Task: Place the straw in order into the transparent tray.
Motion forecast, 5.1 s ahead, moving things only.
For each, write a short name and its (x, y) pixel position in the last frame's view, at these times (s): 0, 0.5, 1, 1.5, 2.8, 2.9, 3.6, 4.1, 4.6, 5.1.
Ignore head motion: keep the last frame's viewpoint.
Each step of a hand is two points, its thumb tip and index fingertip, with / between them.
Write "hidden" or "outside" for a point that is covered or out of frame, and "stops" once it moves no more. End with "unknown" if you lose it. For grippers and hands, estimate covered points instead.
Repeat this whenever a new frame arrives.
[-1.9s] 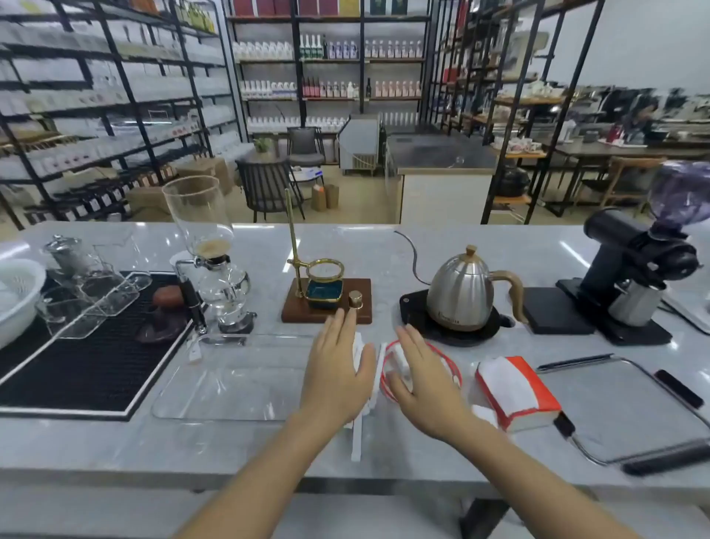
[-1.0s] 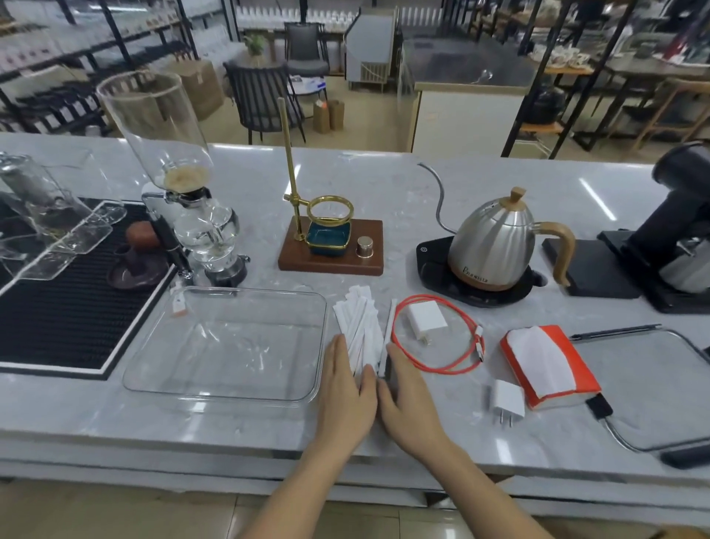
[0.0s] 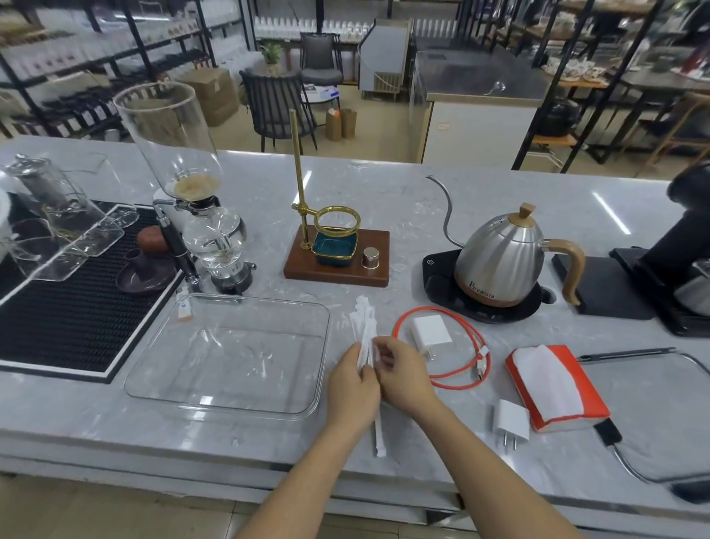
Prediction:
bundle of white paper-wrapped straws: (368, 358) (373, 365) (374, 371) (375, 373) (376, 372) (379, 369) (369, 347) (356, 347) (379, 354) (386, 370)
left hand: (363, 368)/(362, 346) (372, 373)/(383, 369) (375, 381)/(387, 354) (375, 383)/(387, 354) (378, 372)/(375, 351) (380, 367)/(374, 347) (376, 350)/(388, 347) (365, 309)/(369, 337) (410, 331)/(403, 359) (413, 322)/(400, 347)
right hand: (379, 361)/(370, 342) (386, 372)/(376, 348) (383, 378)/(377, 353) (385, 381)/(374, 354) (381, 365)/(379, 352) (384, 362)/(386, 343) (379, 369)/(374, 360) (407, 388)/(398, 388) (418, 387)/(376, 377) (410, 383)/(372, 374)

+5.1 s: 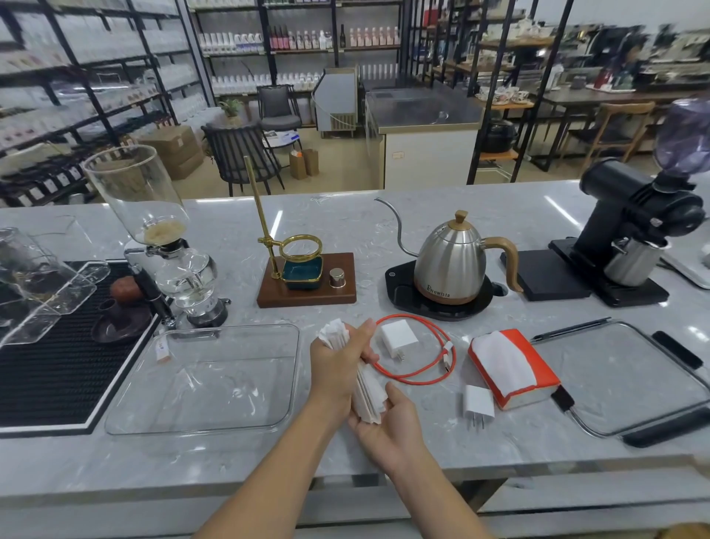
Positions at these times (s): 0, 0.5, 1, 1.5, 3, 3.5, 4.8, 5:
bundle of white paper-wrapped straws: (357, 372) (351, 370) (355, 384) (360, 391) (293, 384) (245, 360) (204, 398) (209, 412)
left hand: (372, 323)/(363, 347) (348, 299)/(349, 348) (361, 320)/(353, 354) (366, 332)/(350, 367) (276, 317)/(259, 353) (224, 291)/(201, 326) (189, 401)/(190, 400) (193, 413)/(190, 413)
right hand: (384, 384)/(348, 381) (385, 380)/(347, 379) (391, 377)/(349, 375) (393, 384)/(351, 382) (294, 403)/(318, 409) (254, 382)/(270, 387) (220, 400)/(234, 398) (221, 414)/(237, 413)

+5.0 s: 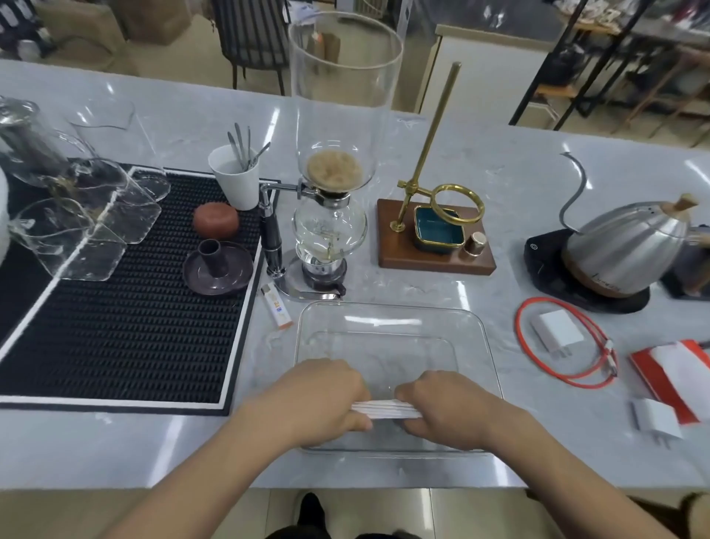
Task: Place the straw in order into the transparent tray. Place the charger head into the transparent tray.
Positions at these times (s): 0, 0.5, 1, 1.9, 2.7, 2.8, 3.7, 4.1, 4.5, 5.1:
bundle of white paper-wrapped straws: (379, 410) (379, 427) (374, 438) (367, 439) (366, 438) (364, 436) (375, 435) (386, 434) stops
left hand: (374, 417)/(359, 411) (363, 435)/(343, 429) (347, 419)/(329, 424) (340, 428)/(345, 420) (339, 417)/(350, 417) (340, 415)/(350, 416) (363, 424)/(347, 414) (365, 421)/(349, 412) (401, 371)/(395, 357) (546, 354)/(510, 294)
right hand: (394, 413)/(404, 410) (397, 440)/(405, 433) (411, 431)/(396, 435) (396, 446)/(402, 437) (398, 445)/(399, 430) (398, 442)/(399, 429) (394, 406)/(394, 418) (400, 395)/(389, 397) (408, 371)/(397, 353) (544, 357)/(553, 294)

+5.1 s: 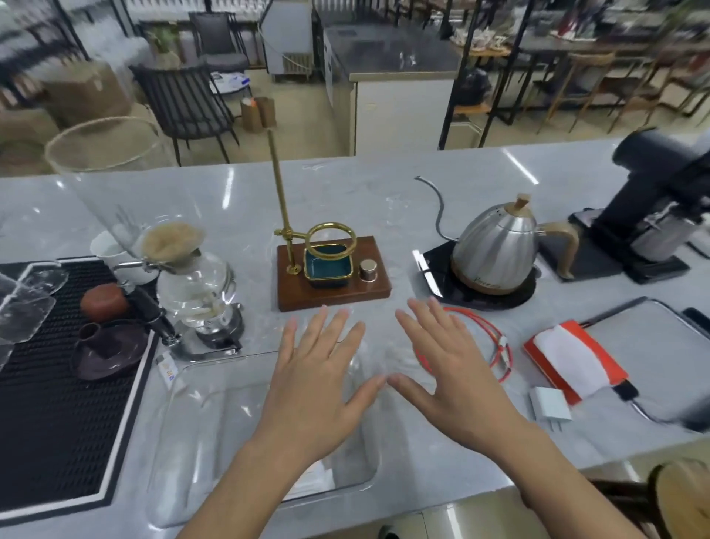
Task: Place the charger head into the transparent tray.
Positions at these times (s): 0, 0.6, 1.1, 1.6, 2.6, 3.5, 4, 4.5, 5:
larger white charger head: (453, 337) (453, 337) (453, 337) (453, 337) (457, 338) (454, 336) (459, 306) (393, 305) (333, 338)
left hand: (384, 371)/(364, 318) (477, 372)/(430, 305) (517, 383)/(468, 311) (547, 397)/(494, 320) (465, 352)/(453, 323) (460, 353)/(449, 335) (468, 328)/(453, 281) (395, 324)/(376, 279) (321, 371)/(313, 321)
right hand: (389, 373)/(396, 310) (481, 369)/(502, 303) (528, 377)/(549, 309) (556, 394)/(580, 331) (480, 358)/(476, 340) (468, 349)/(471, 350) (474, 320)/(481, 300) (417, 309)/(404, 281) (347, 339)/(333, 310)

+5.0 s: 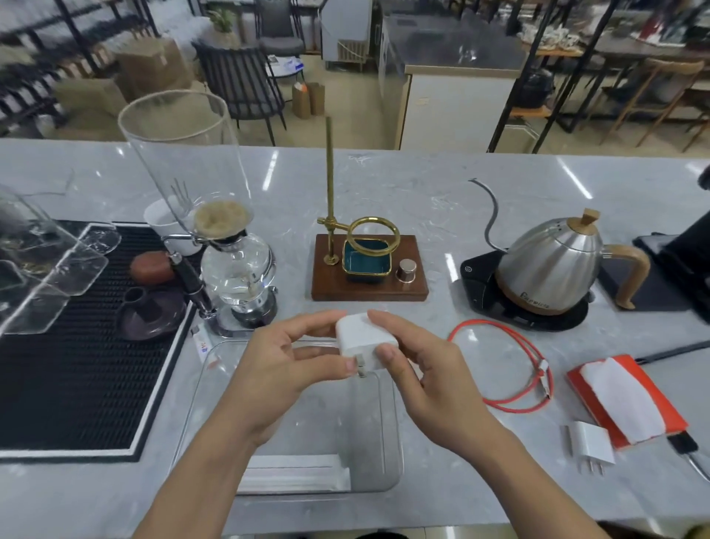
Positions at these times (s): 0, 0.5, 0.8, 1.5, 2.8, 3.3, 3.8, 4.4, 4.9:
larger white charger head: (365, 339) (343, 369) (349, 390) (353, 424) (364, 467) (363, 472) stops
left hand: (350, 372)/(347, 318) (333, 378)/(332, 355) (334, 391)/(349, 382) (354, 448)/(355, 431) (349, 470)/(364, 458) (347, 460)/(361, 456) (349, 463)/(351, 457) (391, 437)/(394, 395) (490, 460)/(482, 373)
right hand: (382, 343)/(369, 311) (356, 382)/(347, 347) (360, 404)/(349, 374) (353, 436)/(340, 409) (370, 439)/(358, 437) (367, 440)/(357, 443) (367, 445)/(357, 447) (394, 442)/(392, 385) (487, 459)/(515, 376)

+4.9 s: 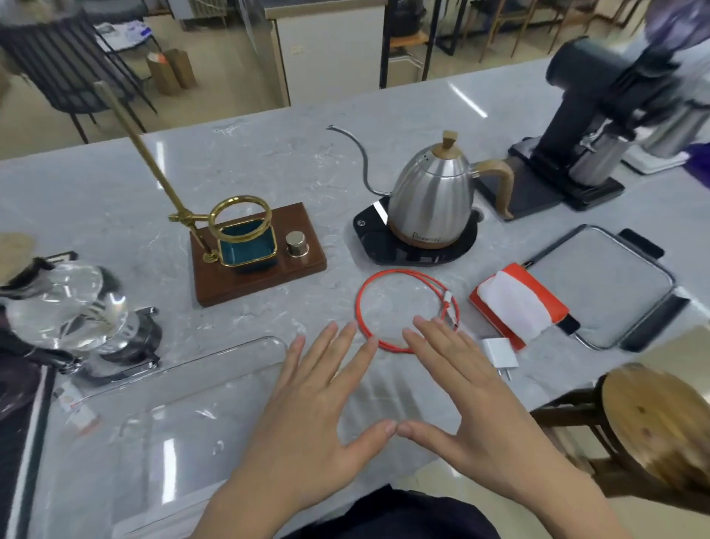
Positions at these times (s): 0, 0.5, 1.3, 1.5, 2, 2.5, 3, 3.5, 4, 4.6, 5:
smaller white charger head: (499, 353) (499, 353) (499, 353) (505, 354) (495, 363) (487, 359) (458, 347) (409, 357) (343, 366) (263, 381) (248, 388)
left hand: (397, 420)/(376, 334) (489, 412)/(452, 325) (512, 394)/(489, 333) (514, 386)/(504, 334) (506, 387)/(491, 346) (502, 379)/(497, 346) (467, 356)/(470, 331) (421, 389)/(405, 330) (330, 385)/(325, 354) (249, 405)/(245, 376) (233, 409)/(231, 379)
right hand: (392, 422)/(405, 328) (483, 416)/(497, 333) (517, 403)/(516, 356) (524, 393)/(516, 360) (521, 401)/(509, 372) (505, 387)/(501, 355) (473, 363)/(473, 333) (429, 363)/(415, 340) (357, 369)/(343, 352) (279, 390)/(264, 370) (262, 398)/(247, 382)

